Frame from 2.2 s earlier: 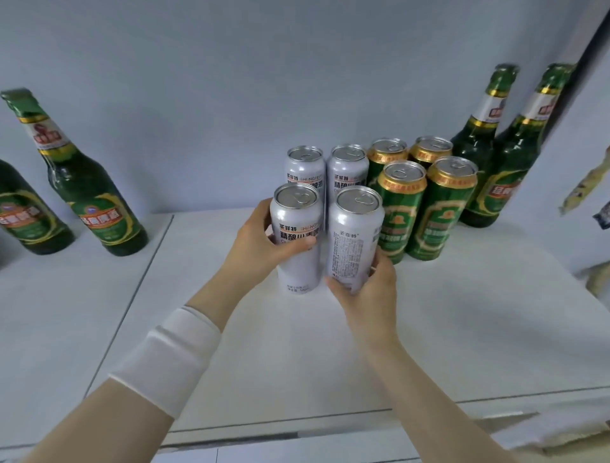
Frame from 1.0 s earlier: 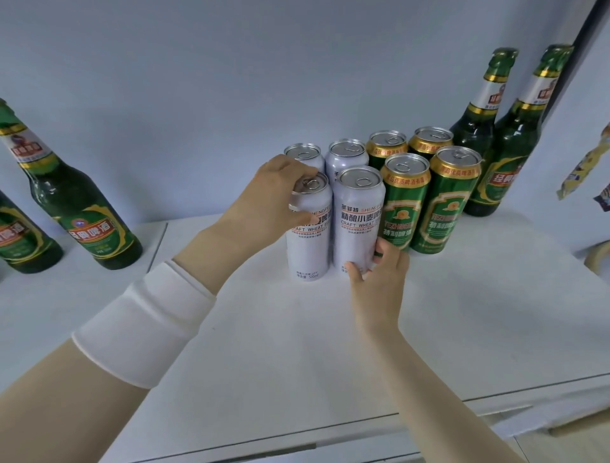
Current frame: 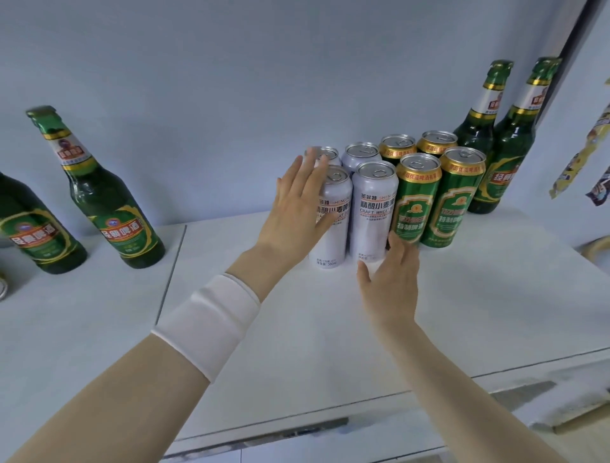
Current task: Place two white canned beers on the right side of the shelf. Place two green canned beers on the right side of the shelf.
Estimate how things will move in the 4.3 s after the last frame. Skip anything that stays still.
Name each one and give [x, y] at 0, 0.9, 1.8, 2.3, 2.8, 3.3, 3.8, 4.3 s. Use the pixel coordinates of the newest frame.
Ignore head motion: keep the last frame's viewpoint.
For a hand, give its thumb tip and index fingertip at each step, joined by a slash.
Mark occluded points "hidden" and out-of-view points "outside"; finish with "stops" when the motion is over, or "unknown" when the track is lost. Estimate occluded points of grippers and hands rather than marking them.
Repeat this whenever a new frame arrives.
green beer can: hidden outside outside outside outside outside outside [1, 405]
left hand: [330, 210]/[323, 158] outside outside outside outside outside outside outside
right hand: [362, 264]/[392, 233] outside outside outside outside outside outside [85, 419]/[143, 359]

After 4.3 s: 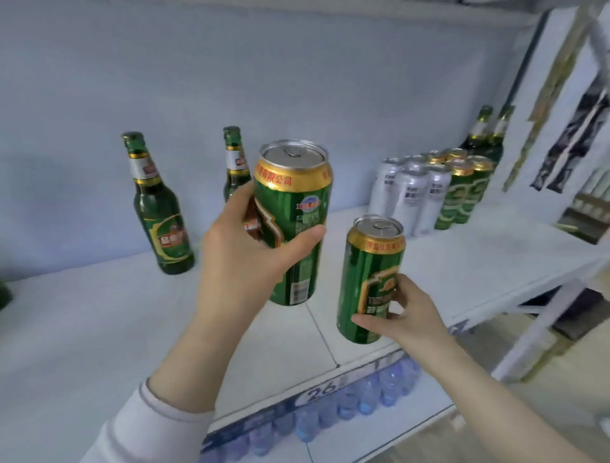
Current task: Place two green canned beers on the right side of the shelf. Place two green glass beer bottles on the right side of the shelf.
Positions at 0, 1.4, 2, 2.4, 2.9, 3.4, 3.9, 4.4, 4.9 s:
green beer can: [291, 224] [478, 208] [484, 209] [475, 209] stops
green beer can: [370, 280] [513, 204] [504, 203] [490, 202] [497, 197] stops
left hand: [322, 228]/[282, 188] [505, 205]/[466, 191] [494, 201]/[492, 172] [492, 197]/[479, 169] [500, 193]/[480, 165] [444, 172]/[421, 142] [154, 327]/[86, 286] outside outside
right hand: [352, 321]/[368, 283] [499, 232]/[501, 210] [499, 232]/[499, 209] [488, 228]/[486, 206] [496, 219]/[502, 194] [449, 171]/[439, 136] [185, 307]/[174, 252] [113, 235]/[153, 195] [139, 232]/[169, 205]

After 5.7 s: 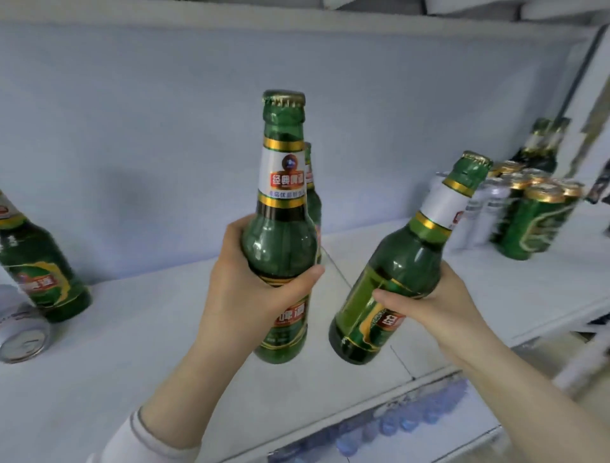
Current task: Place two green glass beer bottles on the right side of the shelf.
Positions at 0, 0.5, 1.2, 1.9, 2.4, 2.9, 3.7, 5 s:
green glass beer bottle: [282, 243] outside outside outside outside [592, 183] [563, 178] [563, 167]
green glass beer bottle: [402, 267] outside outside [609, 190] [595, 195] [570, 188] [553, 182] [583, 174]
left hand: [320, 274]/[276, 223] outside outside outside outside outside/[593, 143] [584, 143]/[563, 135] [593, 234]/[555, 218]
right hand: [370, 301]/[387, 259] outside outside [600, 206]/[602, 185] [596, 230]/[603, 206] [574, 220]/[574, 201] [553, 214]/[557, 198] [606, 236]/[581, 218]

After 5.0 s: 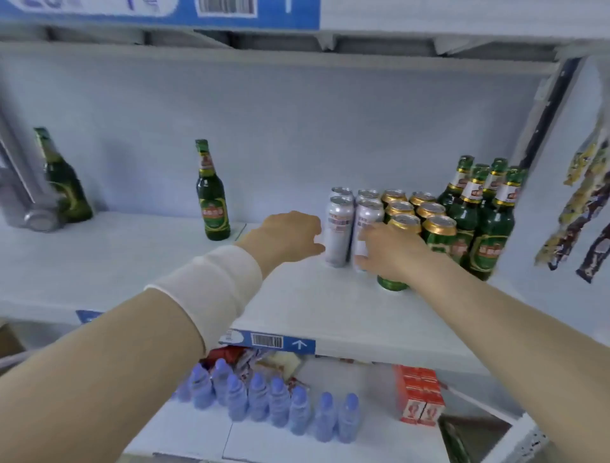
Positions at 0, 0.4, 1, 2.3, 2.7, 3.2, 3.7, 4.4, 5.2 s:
green glass beer bottle: [63, 183] [63, 183] [63, 183] [119, 176] [139, 186] [179, 169] [353, 204] [488, 259] [495, 249]
green glass beer bottle: [212, 198] [212, 198] [212, 198] [212, 198] [215, 194] [232, 213] [421, 275] [558, 273] [531, 260]
left hand: [324, 243]/[319, 227] [103, 241]/[107, 230] [63, 207]/[61, 193] [118, 180]/[112, 163] [138, 189]/[132, 171] [161, 182]/[173, 156] [344, 227]/[348, 190] [509, 278]/[485, 236] [538, 238]/[490, 194]
right hand: [354, 253]/[362, 238] [135, 247]/[156, 233] [85, 211]/[97, 198] [193, 203]/[230, 193] [194, 205]/[224, 195] [207, 228]/[239, 216] [381, 297]/[412, 278] [522, 295]/[548, 268] [509, 295]/[529, 260]

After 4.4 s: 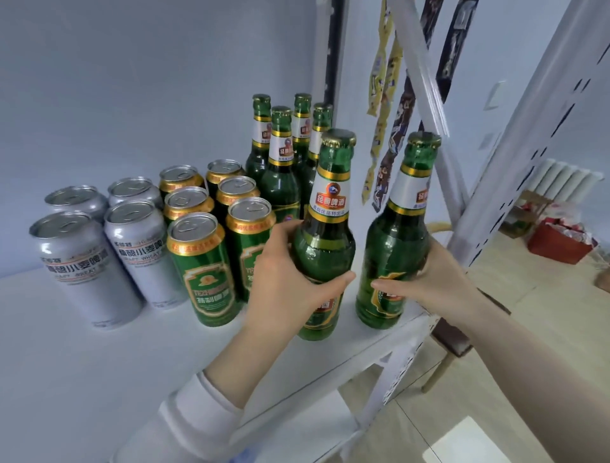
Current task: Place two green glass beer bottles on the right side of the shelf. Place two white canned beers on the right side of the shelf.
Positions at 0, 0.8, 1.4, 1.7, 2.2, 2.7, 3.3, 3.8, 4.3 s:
green glass beer bottle: [323, 248] [329, 231] [310, 221] [304, 217] stops
green glass beer bottle: [396, 243] [364, 224] [346, 213] [336, 207] [335, 207] [342, 207] stops
left hand: [353, 278]/[310, 225] [370, 212]/[299, 157] [329, 165]/[308, 149] [322, 161]/[299, 144] [319, 158]/[291, 138] [286, 239]/[268, 188] outside unknown
right hand: [369, 285]/[384, 234] [356, 276]/[362, 222] [339, 264]/[354, 225] [331, 257]/[345, 220] [328, 255]/[342, 219] [339, 280]/[355, 237] outside unknown

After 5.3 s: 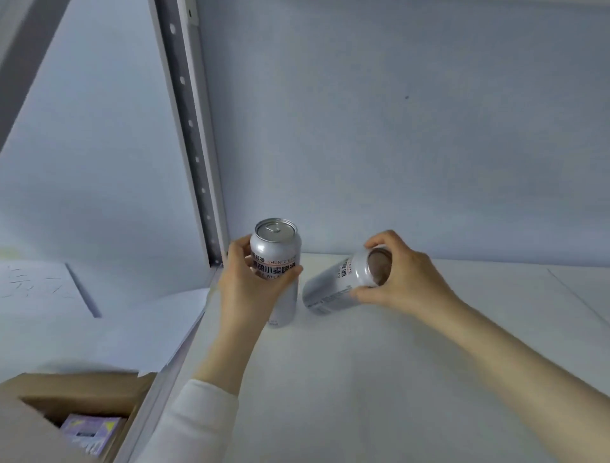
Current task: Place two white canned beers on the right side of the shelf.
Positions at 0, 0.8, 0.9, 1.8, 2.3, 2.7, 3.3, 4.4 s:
white beer can: [276, 272] [342, 297] [365, 291] outside outside outside outside outside
white beer can: [347, 282] [415, 306] [449, 316] outside outside outside outside outside
left hand: [298, 269]/[260, 238] [367, 297]/[331, 255] [393, 293]/[355, 249] outside outside outside outside outside
right hand: [353, 296]/[362, 248] [382, 327]/[422, 300] [415, 338]/[454, 310] outside outside outside outside outside

